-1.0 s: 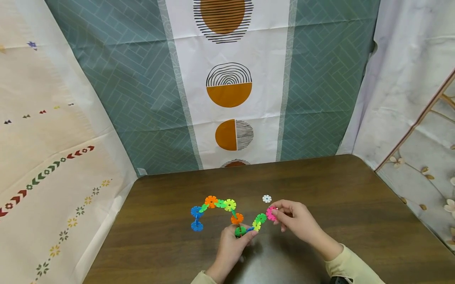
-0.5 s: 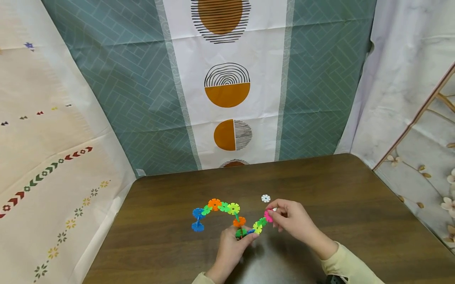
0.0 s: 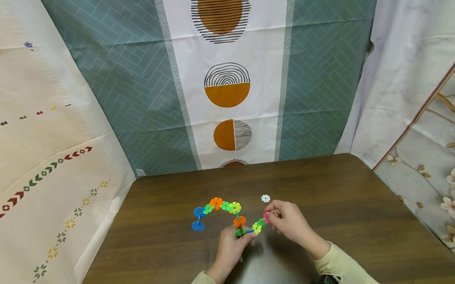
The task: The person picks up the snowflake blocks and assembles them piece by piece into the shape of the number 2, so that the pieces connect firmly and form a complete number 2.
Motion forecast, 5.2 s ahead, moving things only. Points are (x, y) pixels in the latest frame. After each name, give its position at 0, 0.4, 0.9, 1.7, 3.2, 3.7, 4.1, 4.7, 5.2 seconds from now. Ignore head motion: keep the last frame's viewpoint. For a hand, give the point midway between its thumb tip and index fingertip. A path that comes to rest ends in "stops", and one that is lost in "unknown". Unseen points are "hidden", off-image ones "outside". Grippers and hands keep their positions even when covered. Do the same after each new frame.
multicolored snowflake block chain: (240, 222) (235, 219) (233, 219) (230, 218) (235, 223) (233, 222) (231, 221) (229, 220) (228, 219)
pink snowflake block: (267, 217) (264, 212) (262, 212) (260, 210) (265, 217) (263, 216) (262, 215) (260, 214) (258, 212)
white snowflake block: (273, 209) (273, 209) (271, 209) (274, 210) (269, 211) (268, 210) (266, 208) (264, 207) (263, 205)
left hand: (254, 234) (251, 232) (250, 232) (248, 232) (251, 236) (249, 235) (248, 235) (245, 233) (244, 233)
right hand: (263, 216) (264, 207) (269, 207) (273, 210) (266, 211) (265, 209) (271, 201) (265, 197) (265, 203)

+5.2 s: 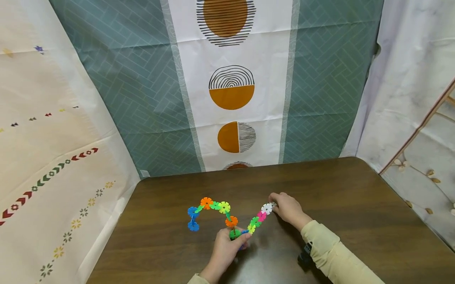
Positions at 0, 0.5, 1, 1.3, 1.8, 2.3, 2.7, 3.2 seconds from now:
multicolored snowflake block chain: (231, 222) (232, 222) (232, 222) (234, 224) (236, 226) (238, 226) (238, 223) (242, 217)
pink snowflake block: (262, 215) (263, 216) (263, 217) (264, 218) (266, 222) (268, 223) (268, 223) (270, 228)
white snowflake block: (267, 208) (268, 209) (268, 210) (269, 212) (272, 216) (273, 218) (273, 218) (277, 224)
white snowflake block: (273, 204) (277, 210) (280, 206) (280, 205) (279, 210) (278, 214) (279, 214) (282, 222)
right hand: (269, 206) (275, 210) (277, 207) (276, 203) (275, 207) (274, 210) (275, 210) (279, 221)

